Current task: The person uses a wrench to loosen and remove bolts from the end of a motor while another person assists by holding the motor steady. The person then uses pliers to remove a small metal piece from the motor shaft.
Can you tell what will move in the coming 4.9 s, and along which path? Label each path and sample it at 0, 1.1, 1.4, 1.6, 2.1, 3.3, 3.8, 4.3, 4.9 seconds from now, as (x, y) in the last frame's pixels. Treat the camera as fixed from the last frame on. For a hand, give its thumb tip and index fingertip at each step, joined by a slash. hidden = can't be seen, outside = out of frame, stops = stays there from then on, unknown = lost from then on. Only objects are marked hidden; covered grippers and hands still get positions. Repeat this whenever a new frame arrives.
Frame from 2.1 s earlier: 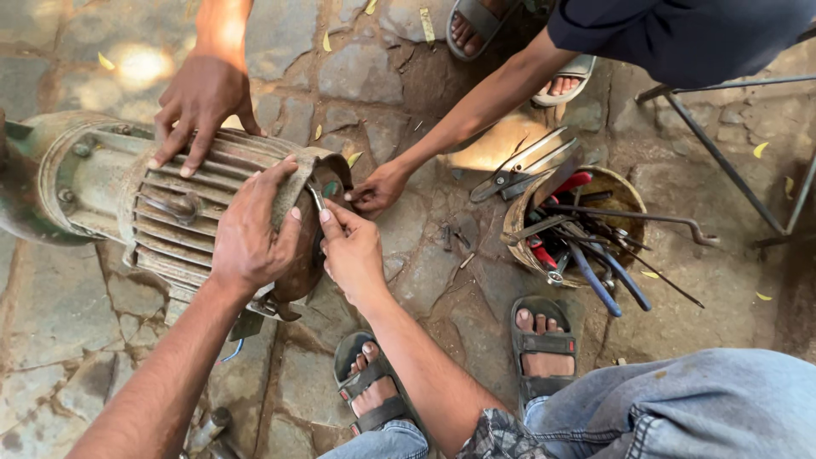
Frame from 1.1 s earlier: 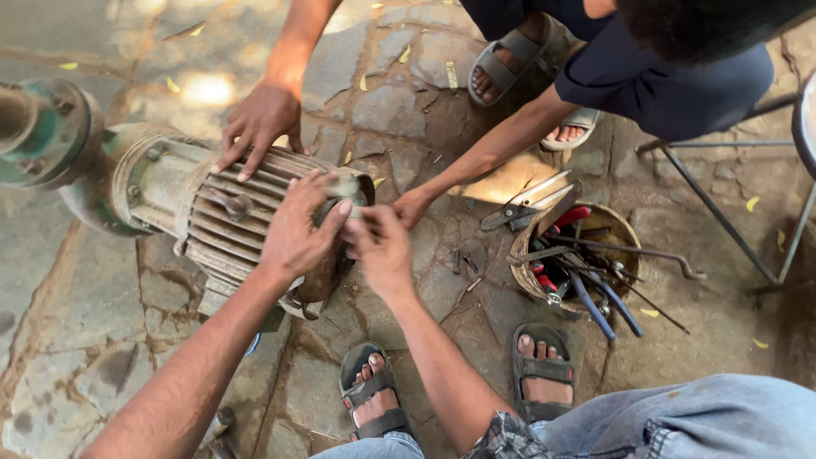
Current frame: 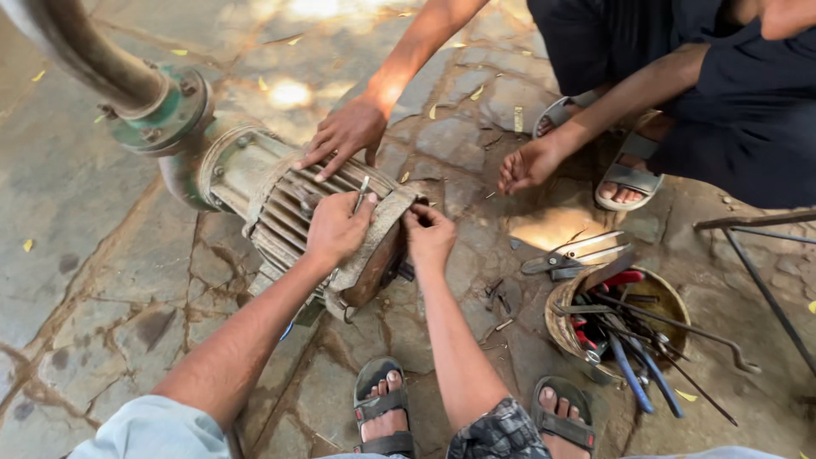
small steel wrench: (360, 196) (377, 197) (384, 189) (379, 193) (372, 190) (370, 191) (391, 237) (399, 228) (401, 224)
left hand: (373, 198)/(366, 216) (386, 200)/(380, 216) (390, 206)/(380, 215) (389, 203)/(378, 215) (382, 192)/(372, 215) (381, 192)/(373, 221) (370, 203)/(350, 228) (377, 229)/(372, 186) (374, 228)/(369, 185)
right hand: (410, 215)/(414, 210) (421, 209)/(426, 207) (432, 209)/(433, 205) (428, 218)/(432, 208) (421, 207)/(425, 201) (420, 207)/(422, 204) (409, 251)/(393, 272) (407, 243)/(395, 260) (409, 244)/(396, 254)

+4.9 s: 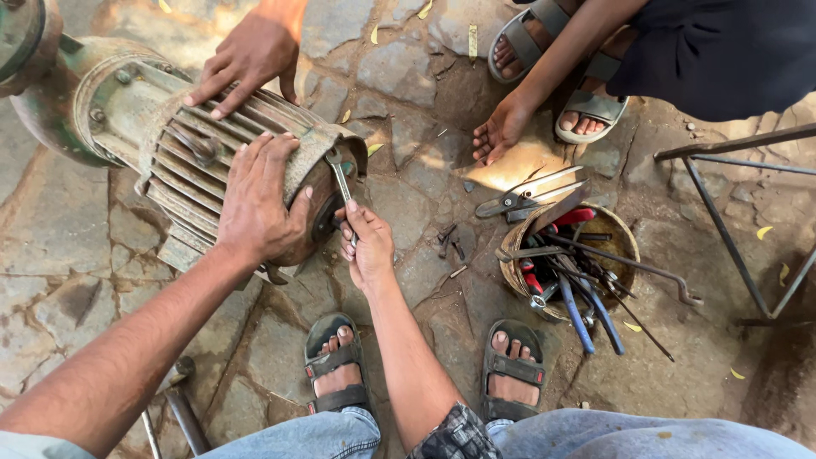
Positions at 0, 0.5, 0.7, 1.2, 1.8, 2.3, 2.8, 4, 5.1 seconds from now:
small steel wrench: (342, 182) (344, 181) (346, 176) (354, 169) (339, 170) (365, 168) (341, 179) (341, 174) (336, 167)
right hand: (354, 205)/(340, 217) (353, 199)/(344, 213) (355, 196)/(350, 210) (367, 192)/(364, 201) (346, 189)/(337, 209) (379, 185)/(380, 178) (350, 197)/(338, 215) (347, 188)/(337, 208) (338, 184)/(318, 202)

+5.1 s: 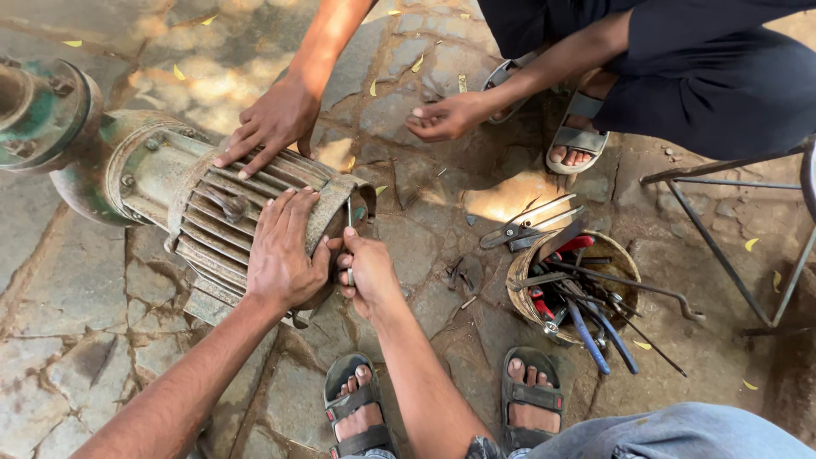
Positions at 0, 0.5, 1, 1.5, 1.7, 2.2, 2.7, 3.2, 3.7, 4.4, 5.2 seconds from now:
small steel wrench: (349, 215) (349, 223) (362, 219) (349, 226) (349, 228) (356, 216) (328, 194) (299, 194) (303, 200) stops
left hand: (323, 243)/(311, 194) (322, 243)/(310, 193) (321, 246)/(310, 197) (321, 245)/(311, 197) (322, 246)/(313, 197) (328, 245)/(311, 196) (340, 211)/(330, 214) (301, 208)/(290, 212) (303, 213)/(292, 210) (306, 214)/(295, 215) (306, 218)/(295, 216)
right hand: (351, 230)/(334, 248) (350, 230)/(345, 249) (364, 240)/(365, 242) (355, 241)/(350, 260) (352, 232)/(348, 250) (368, 243)/(369, 244) (357, 233)/(346, 241) (345, 197)/(350, 191) (350, 199)/(354, 194) stops

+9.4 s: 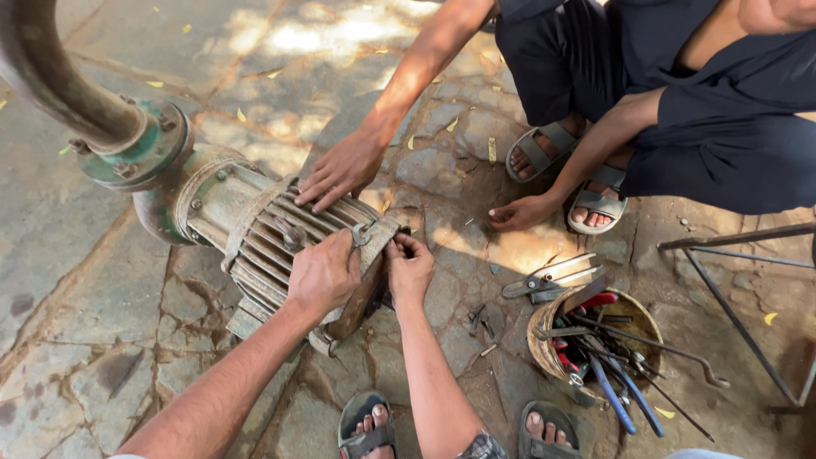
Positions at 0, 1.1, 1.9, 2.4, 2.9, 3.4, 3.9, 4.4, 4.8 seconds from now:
right hand: (390, 239)/(395, 233) (395, 241)/(399, 236) (395, 239)/(400, 232) (396, 242)/(402, 233) (398, 241)/(404, 232) (395, 241)/(402, 230) (396, 242)/(403, 231) (397, 236)/(402, 232) (451, 284)/(450, 288)

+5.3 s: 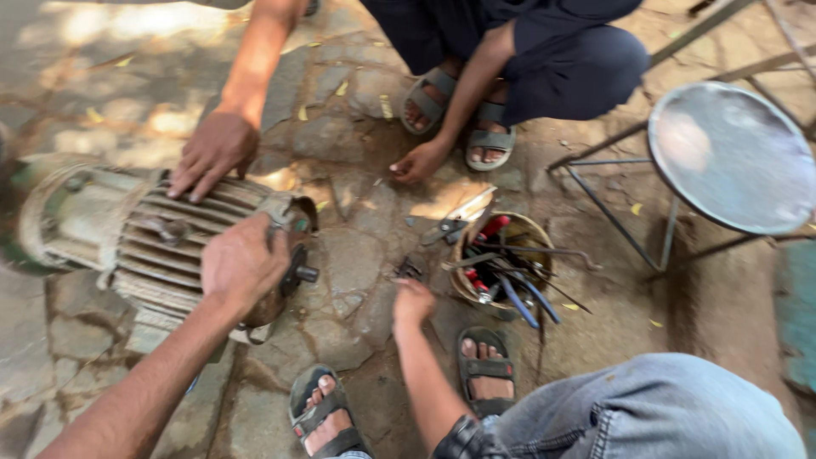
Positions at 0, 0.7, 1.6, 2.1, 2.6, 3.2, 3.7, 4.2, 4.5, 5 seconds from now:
small steel wrench: (281, 221) (480, 274) hidden hidden hidden hidden hidden hidden hidden hidden
red-handled pliers: (491, 228) (491, 228) (491, 228) (529, 193) (465, 158) (376, 277) (359, 261) (358, 261) (358, 253) (370, 267)
left hand: (282, 232)/(268, 235) (426, 250)/(423, 232) (287, 186)/(286, 173) (329, 109)/(331, 96) (385, 171)/(419, 241) (375, 276)/(385, 270) (376, 243)/(367, 265) (373, 254)/(365, 258) (367, 246)/(370, 244) (369, 255)/(369, 236)
right hand: (400, 282)/(399, 276) (501, 264)/(482, 262) (500, 218)/(525, 172) (549, 142)/(565, 132) (560, 121)/(543, 130) (412, 305)/(390, 290) (408, 285)/(390, 281) (410, 288)/(396, 288) (392, 269)/(388, 253) (406, 292)/(402, 277)

